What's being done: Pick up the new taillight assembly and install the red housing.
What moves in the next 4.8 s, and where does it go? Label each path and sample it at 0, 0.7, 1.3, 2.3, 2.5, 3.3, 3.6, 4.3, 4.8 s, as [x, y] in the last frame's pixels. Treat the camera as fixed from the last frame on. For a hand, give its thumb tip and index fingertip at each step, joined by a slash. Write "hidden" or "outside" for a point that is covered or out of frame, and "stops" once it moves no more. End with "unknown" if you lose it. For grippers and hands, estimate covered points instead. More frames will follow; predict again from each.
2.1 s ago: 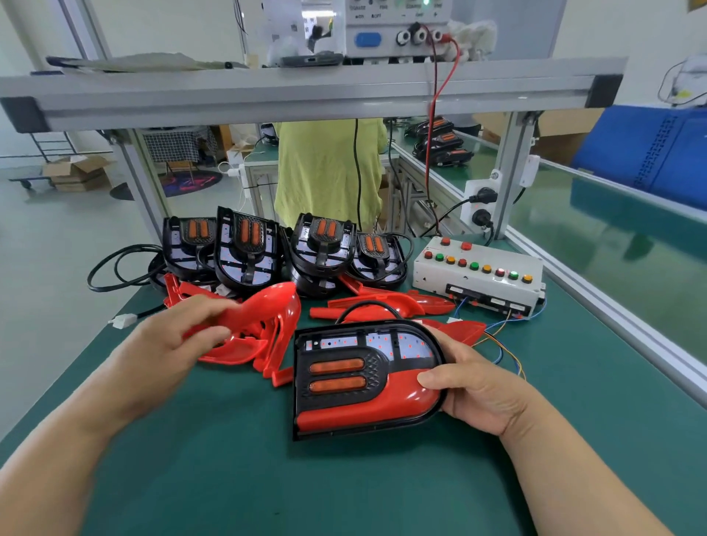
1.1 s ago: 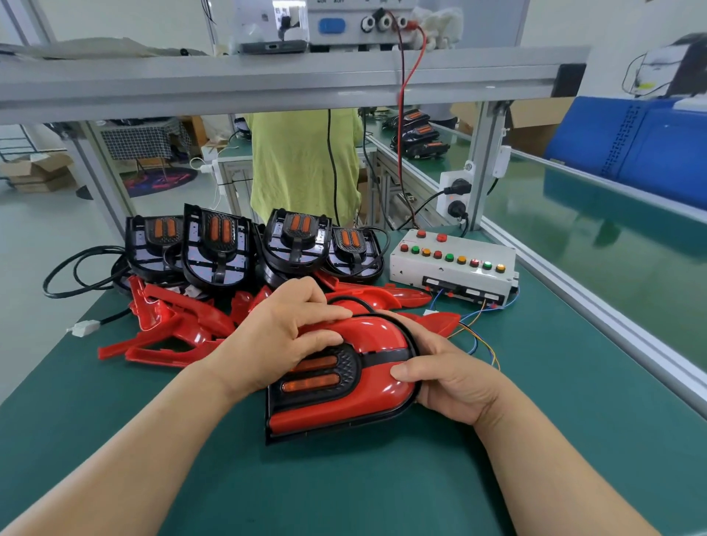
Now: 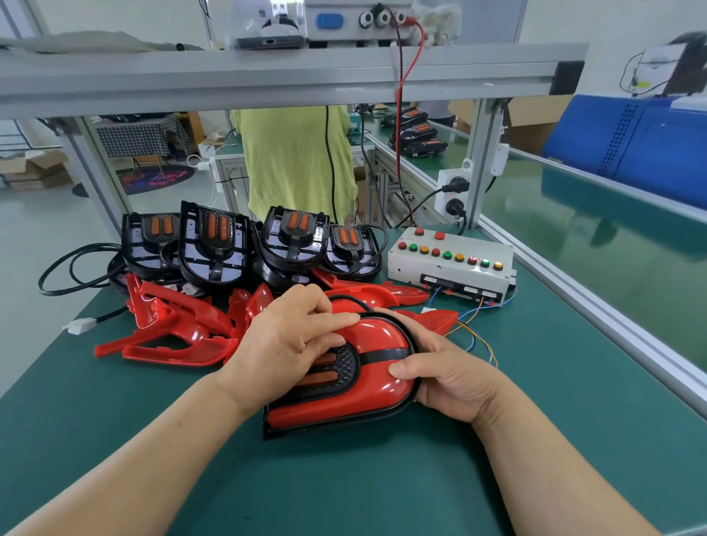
red housing cover piece: [359, 334] [357, 332] [356, 329] [355, 331] [355, 332] [345, 328] [344, 328] [342, 331] [341, 333]
left hand: [337, 339]/[356, 314] [326, 337]/[341, 312] [324, 333]/[338, 312] [328, 334]/[347, 312] [333, 334]/[351, 313] [282, 318]/[317, 333] [289, 313]/[322, 330] [292, 321]/[318, 336] [290, 326]/[314, 337]
right hand: [387, 373]/[363, 316] [386, 373]/[362, 316] [386, 374]/[362, 314] [378, 351]/[362, 321] [370, 327]/[363, 323] [374, 326]/[364, 327] [372, 326]/[361, 329] [370, 330]/[363, 326] [368, 331]/[359, 327]

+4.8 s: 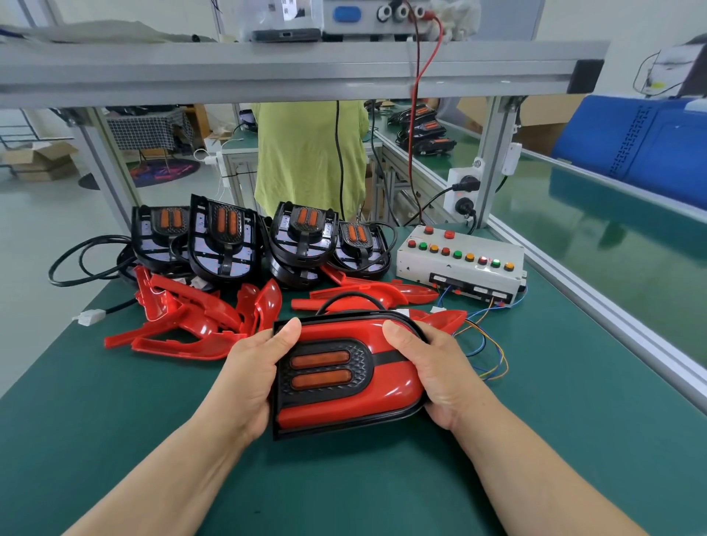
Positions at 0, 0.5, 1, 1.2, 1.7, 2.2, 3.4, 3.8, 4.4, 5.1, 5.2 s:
black and red taillight assembly: [351, 371] [351, 371] [348, 376] [348, 378] [331, 348] [338, 352] [329, 359] [329, 360] [330, 369] [336, 371] [337, 370]
red housing cover piece: [352, 330] [352, 330] [355, 334] [356, 336] [328, 302] [337, 308] [331, 315] [331, 316] [335, 327] stops
left hand: [301, 322]/[324, 333] [299, 318]/[322, 328] [288, 315]/[319, 327] [291, 317]/[320, 329] [255, 316]/[302, 319] [266, 317]/[299, 316] [261, 316]/[292, 318] [264, 317]/[297, 321] [269, 317]/[297, 320] stops
right hand: [380, 329]/[371, 325] [380, 329]/[370, 324] [414, 295]/[375, 310] [412, 302]/[379, 314] [380, 343]/[359, 330] [391, 341]/[369, 328] [389, 327]/[373, 331] [385, 345]/[366, 335] [369, 366]/[368, 335] [374, 382]/[367, 341] [371, 381]/[367, 340]

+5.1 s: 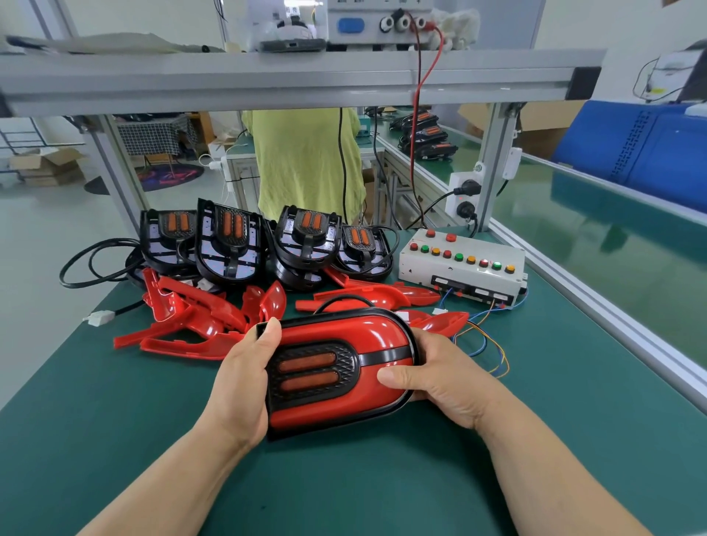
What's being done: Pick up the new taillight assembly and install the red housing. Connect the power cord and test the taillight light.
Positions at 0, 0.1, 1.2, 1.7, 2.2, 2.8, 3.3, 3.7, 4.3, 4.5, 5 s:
black and red taillight assembly: [340, 370] [341, 369] [360, 385] stops
red housing cover piece: [344, 330] [344, 330] [370, 352] stops
test power cord with white connector and colored wires: [440, 312] [440, 312] [440, 312] [440, 312] [440, 312] [440, 312] [450, 305] [423, 277] [382, 302] [377, 309] [380, 313]
left hand: [277, 316]/[307, 321] [277, 316]/[307, 321] [305, 278]/[320, 292] [385, 306]/[379, 310] [375, 312]/[370, 317] [312, 254]/[324, 248] [295, 264]/[300, 256] [319, 277]/[324, 268] [347, 302]/[354, 290] [347, 306]/[354, 294] [336, 298]/[351, 291]
right hand: [377, 381]/[370, 341] [374, 380]/[370, 340] [402, 317]/[388, 326] [409, 324]/[397, 337] [409, 325]/[395, 333] [489, 298]/[468, 284] [473, 317]/[462, 319] [435, 276]/[427, 264] [387, 314]/[379, 298] [380, 321]/[373, 306] [379, 322]/[375, 306]

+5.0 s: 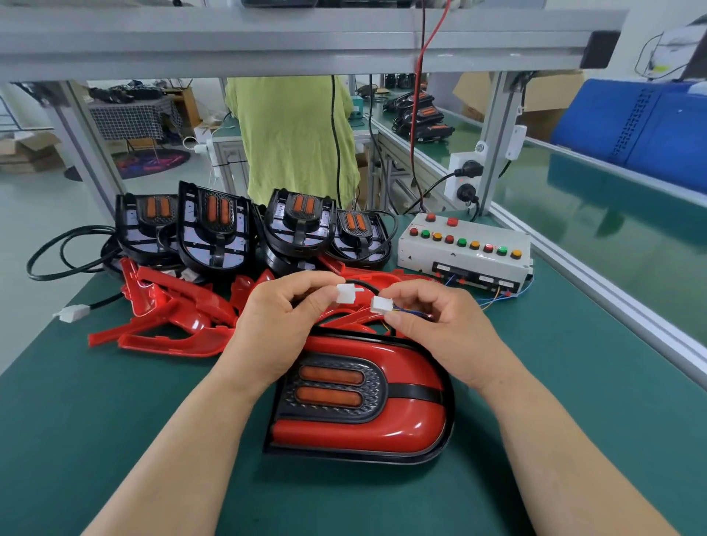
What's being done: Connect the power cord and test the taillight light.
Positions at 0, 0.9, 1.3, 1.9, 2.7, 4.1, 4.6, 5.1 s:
test power cord with white connector and colored wires: [382, 305] [376, 318] [377, 315] [386, 294] [391, 283] stops
left hand: [333, 288]/[350, 281] [360, 322]/[363, 299] [365, 319]/[362, 292] [330, 278]/[334, 296] [316, 274]/[325, 279] [317, 271]/[324, 285] stops
right hand: [381, 314]/[376, 297] [376, 328]/[372, 311] [375, 325]/[372, 309] [388, 296]/[391, 304] [440, 249]/[443, 235] [396, 277]/[418, 281] [401, 275]/[415, 275] [404, 278]/[415, 280]

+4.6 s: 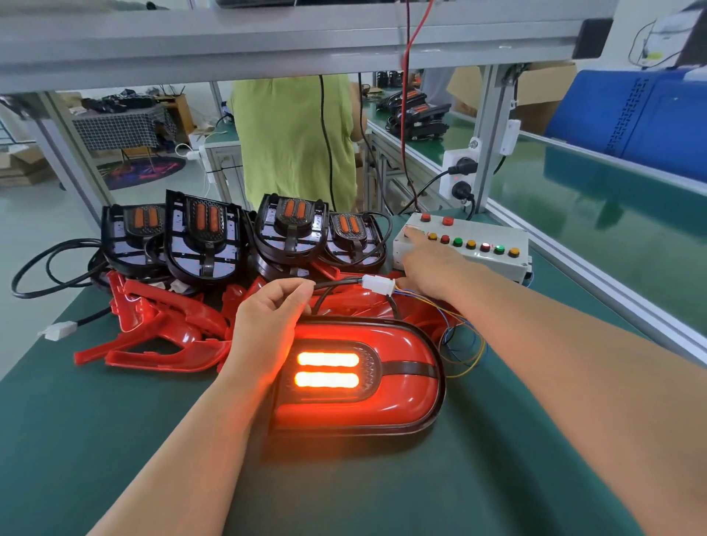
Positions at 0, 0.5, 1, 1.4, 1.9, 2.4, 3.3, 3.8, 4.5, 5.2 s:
right hand: [396, 278]/[411, 276] [400, 281]/[411, 282] [392, 276]/[403, 272] [400, 267]/[407, 247] [412, 262]/[432, 227] [412, 260]/[431, 228] [411, 264]/[430, 231] [411, 269]/[428, 233] stops

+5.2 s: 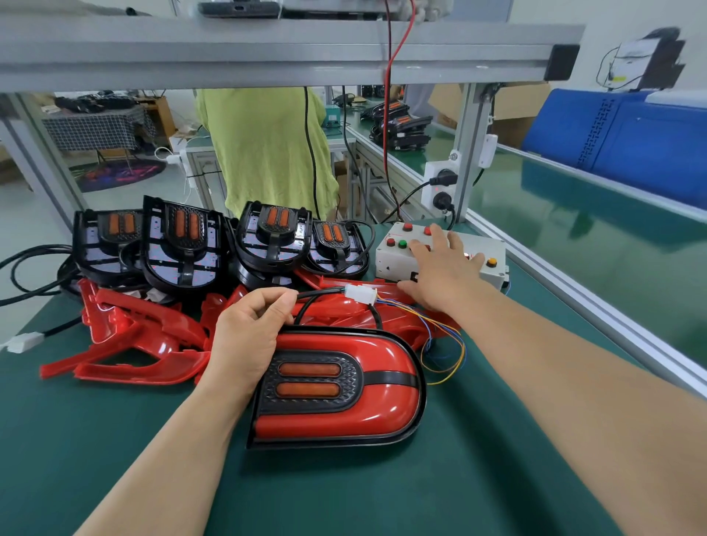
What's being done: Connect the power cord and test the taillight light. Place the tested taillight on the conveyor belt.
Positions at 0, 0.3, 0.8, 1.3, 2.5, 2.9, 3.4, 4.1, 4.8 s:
test power cord with white connector and colored wires: [368, 295] [368, 295] [368, 295] [368, 295] [369, 293] [345, 299] [340, 306] [348, 292] [420, 291]
left hand: [289, 290]/[299, 298] [288, 292]/[297, 295] [289, 293]/[298, 295] [290, 292]/[299, 294] [287, 291]/[297, 298] [319, 298]/[319, 288] [324, 312]/[328, 302] [309, 302]/[312, 291] [277, 284]/[287, 297]
right hand: [397, 280]/[411, 239] [396, 281]/[410, 241] [399, 282]/[409, 242] [399, 282]/[409, 243] [360, 311]/[362, 294] [345, 306]/[341, 296] [331, 318]/[331, 305] [344, 303]/[344, 299] [421, 296]/[421, 300]

